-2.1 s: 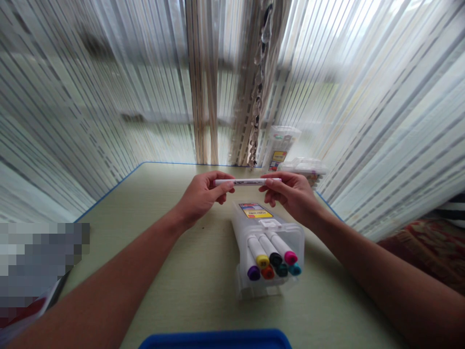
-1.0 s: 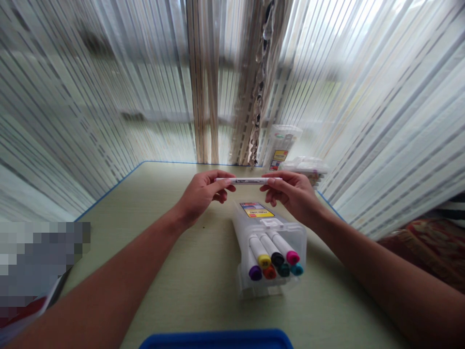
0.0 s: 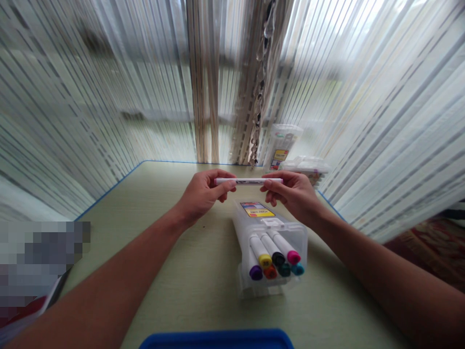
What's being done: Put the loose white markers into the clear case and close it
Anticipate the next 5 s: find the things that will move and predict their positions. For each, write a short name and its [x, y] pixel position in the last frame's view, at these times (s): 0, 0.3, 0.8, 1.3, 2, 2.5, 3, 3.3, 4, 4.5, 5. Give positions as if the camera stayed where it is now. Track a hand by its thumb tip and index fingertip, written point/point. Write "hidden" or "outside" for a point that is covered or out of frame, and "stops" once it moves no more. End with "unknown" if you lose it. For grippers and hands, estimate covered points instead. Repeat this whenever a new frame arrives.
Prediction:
left hand: [238, 183]/[237, 179] [239, 182]/[238, 180] [230, 178]/[237, 179] [238, 182]/[238, 179] [233, 180]/[238, 179] [232, 176]/[236, 176] [226, 173]/[234, 174] [225, 172]/[233, 174] [236, 179]/[236, 177] [241, 187]/[236, 179] [238, 180]/[237, 178]
right hand: [264, 184]/[263, 181] [266, 182]/[263, 180] [267, 181]/[264, 179] [265, 182]/[262, 180] [267, 181]/[264, 180] [269, 178]/[265, 178] [273, 176]/[264, 175] [276, 176]/[264, 174] [269, 179]/[263, 176] [267, 180]/[263, 178] [266, 181]/[263, 179]

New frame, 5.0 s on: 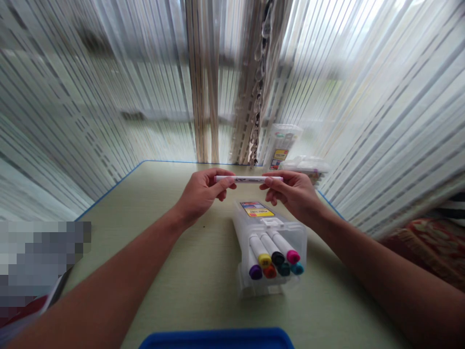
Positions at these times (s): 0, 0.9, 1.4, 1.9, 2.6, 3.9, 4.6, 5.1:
left hand: [237, 180]/[237, 178] [226, 173]/[234, 175] [232, 175]/[235, 177] [241, 182]/[237, 179] [234, 174]/[235, 177] [236, 175]/[236, 178] stops
right hand: [265, 181]/[262, 179] [272, 175]/[264, 174] [272, 175]/[265, 173] [265, 182]/[264, 178] [272, 174]/[265, 175] [270, 173]/[264, 175] [266, 179]/[264, 177] [266, 181]/[265, 179]

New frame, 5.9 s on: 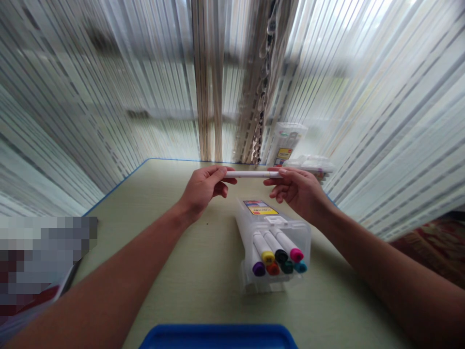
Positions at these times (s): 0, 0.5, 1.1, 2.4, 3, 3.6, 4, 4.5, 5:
left hand: [231, 169]/[235, 173] [234, 170]/[236, 174] [243, 178]/[237, 179] [237, 174]/[236, 173] [243, 178]/[236, 178] [230, 168]/[234, 170] [226, 167]/[233, 170] [236, 173]/[235, 171] [243, 179]/[236, 178]
right hand: [277, 172]/[268, 171] [275, 172]/[269, 172] [270, 179]/[269, 176] [276, 169]/[271, 171] [271, 176]/[270, 175] [278, 169]/[270, 169] [280, 169]/[271, 169] [277, 167]/[273, 172] [271, 176]/[272, 177]

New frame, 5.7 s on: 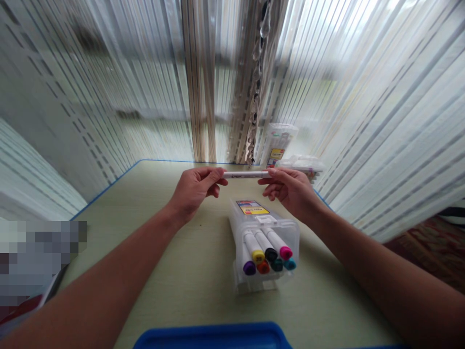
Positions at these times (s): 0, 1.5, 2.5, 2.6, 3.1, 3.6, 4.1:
left hand: [228, 171]/[228, 175] [235, 181]/[231, 179] [229, 173]/[231, 173] [228, 173]/[231, 172] [223, 166]/[230, 168] [224, 165]/[233, 167] [241, 183]/[240, 167]

